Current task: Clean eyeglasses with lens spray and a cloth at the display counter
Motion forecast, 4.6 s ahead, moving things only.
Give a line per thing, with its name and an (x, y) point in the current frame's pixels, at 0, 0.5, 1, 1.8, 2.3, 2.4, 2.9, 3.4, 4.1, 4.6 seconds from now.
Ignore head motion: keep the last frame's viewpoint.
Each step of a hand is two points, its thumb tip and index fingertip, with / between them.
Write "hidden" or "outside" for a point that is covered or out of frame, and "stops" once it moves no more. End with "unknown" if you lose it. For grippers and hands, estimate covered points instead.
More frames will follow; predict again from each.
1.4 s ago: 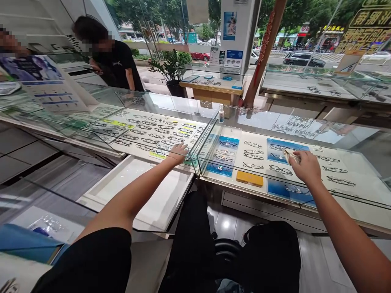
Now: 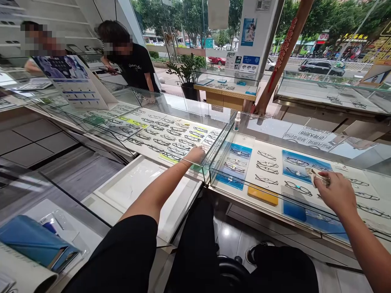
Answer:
beige cleaning cloth: (319, 177) (320, 177) (321, 177) (316, 170) (258, 147) (258, 147) (300, 165) (357, 188) stops
bunch of black-framed eyeglasses: (206, 147) (206, 148) (203, 149) (191, 176) (191, 209) (194, 213) (237, 180) (264, 152) (264, 155) (260, 159)
left hand: (204, 161)/(203, 160) (204, 163)/(203, 161) (200, 163)/(200, 161) (184, 180)/(181, 178) (179, 209)/(177, 209) (181, 210)/(179, 211) (225, 181)/(223, 178) (256, 152)/(255, 149) (254, 156)/(252, 153) (257, 170)/(256, 167)
right hand: (316, 176)/(318, 175) (316, 176)/(318, 175) (316, 176)/(317, 174) (315, 169)/(313, 169) (252, 144)/(254, 138) (251, 147)/(253, 141) unknown

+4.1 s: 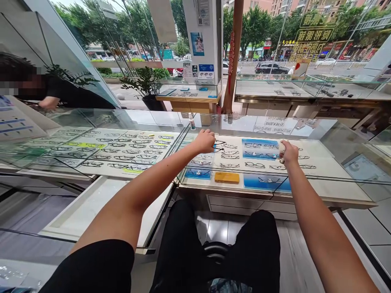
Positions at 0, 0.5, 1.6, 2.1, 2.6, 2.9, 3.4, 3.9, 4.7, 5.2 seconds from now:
thin dark-framed eyeglasses: hidden hidden hidden (177, 144) (176, 143) (168, 149) (148, 187) (138, 173) (219, 132) (217, 134)
left hand: (211, 149)/(210, 147) (211, 159)/(211, 156) (167, 164)/(170, 162) (177, 153)/(181, 152) (180, 153)/(181, 152) (175, 152)/(176, 153) (154, 183)/(152, 183) (147, 174)/(147, 172) (216, 133)/(216, 134) (213, 136)/(213, 137)
right hand: (281, 140)/(282, 146) (282, 142)/(282, 145) (281, 145)/(283, 147) (282, 146)/(285, 149) (280, 144)/(285, 148) (279, 143)/(282, 148) (277, 144)/(278, 148) stops

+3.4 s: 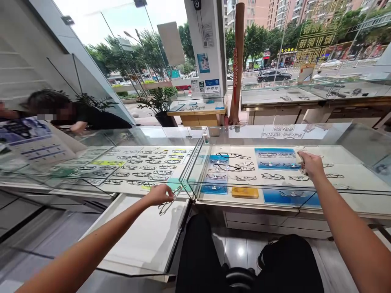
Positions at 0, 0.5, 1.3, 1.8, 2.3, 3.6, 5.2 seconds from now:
beige cleaning cloth: (302, 162) (298, 160) (297, 158) (297, 158) (303, 163) (312, 165) (298, 161)
thin dark-framed eyeglasses: (167, 203) (160, 191) (232, 142) stops
bunch of dark-rimmed eyeglasses: hidden hidden hidden hidden hidden (195, 150) (174, 199)
left hand: (172, 198)/(170, 199) (168, 191)/(167, 189) (230, 144)/(230, 145) (228, 148)/(227, 148) (198, 216)/(194, 220) (197, 155)/(199, 155) (181, 195)/(176, 196)
right hand: (297, 152)/(298, 156) (294, 151)/(294, 157) (294, 149)/(294, 156) (294, 149)/(296, 157) (297, 152)/(298, 156) (307, 157)/(311, 159) (294, 150)/(298, 158)

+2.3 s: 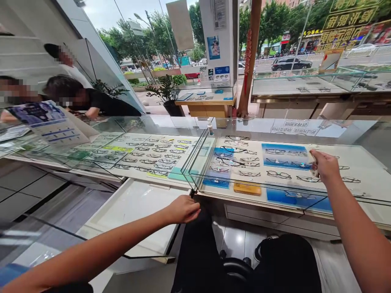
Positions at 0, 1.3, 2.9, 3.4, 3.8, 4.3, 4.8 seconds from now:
beige cleaning cloth: (314, 163) (325, 167) (309, 160) (306, 160) (304, 158) (305, 156) (307, 155)
bunch of dark-rimmed eyeglasses: hidden (200, 141) (176, 188) (164, 204) (182, 180) (237, 121) (237, 127)
left hand: (197, 208)/(194, 211) (201, 147)/(203, 147) (182, 185)/(177, 186) (170, 201)/(165, 204) (171, 179)/(170, 171) (235, 124)/(232, 125) (237, 129)/(235, 130)
right hand: (308, 151)/(309, 155) (319, 158)/(324, 159) (306, 148)/(309, 157) (303, 149)/(305, 156) (302, 150)/(303, 156) (303, 148)/(304, 157) (304, 147)/(306, 158)

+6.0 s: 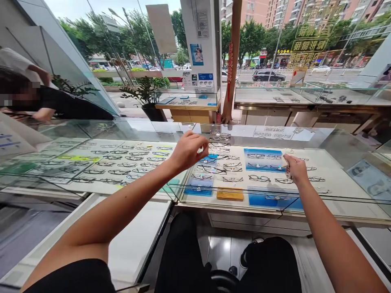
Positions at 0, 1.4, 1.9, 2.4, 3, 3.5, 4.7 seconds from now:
bunch of tagged eyeglasses: hidden (135, 185) (141, 183) (139, 181) (145, 197) (164, 249) (183, 159)
left hand: (206, 145)/(205, 148) (135, 189)/(137, 188) (138, 184)/(141, 186) (139, 182)/(140, 184) (135, 201)/(138, 203) (145, 255)/(145, 259) (176, 162)/(178, 162)

